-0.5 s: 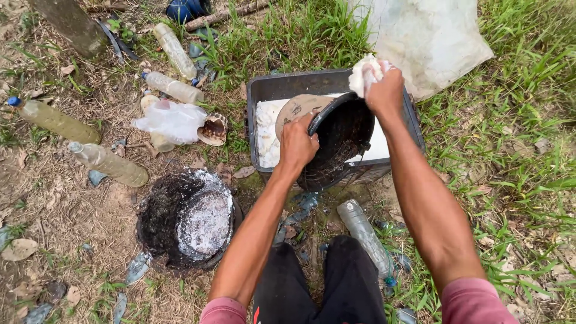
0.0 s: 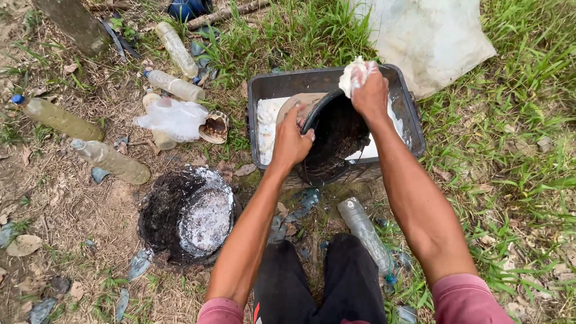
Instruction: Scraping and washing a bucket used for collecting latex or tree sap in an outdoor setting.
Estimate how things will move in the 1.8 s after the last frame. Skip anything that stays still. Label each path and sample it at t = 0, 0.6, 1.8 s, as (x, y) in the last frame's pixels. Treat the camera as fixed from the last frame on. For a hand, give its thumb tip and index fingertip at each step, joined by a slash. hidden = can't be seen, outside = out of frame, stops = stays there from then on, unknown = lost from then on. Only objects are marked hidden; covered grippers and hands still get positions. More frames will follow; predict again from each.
black plastic bucket: (334, 137) (332, 132) (287, 120)
white lump of latex: (356, 76) (309, 97) (308, 170)
left hand: (312, 135)/(299, 103) (303, 144)/(299, 125) (274, 146)/(264, 135)
right hand: (357, 68)/(362, 68) (306, 101)/(310, 92) (306, 169)/(311, 164)

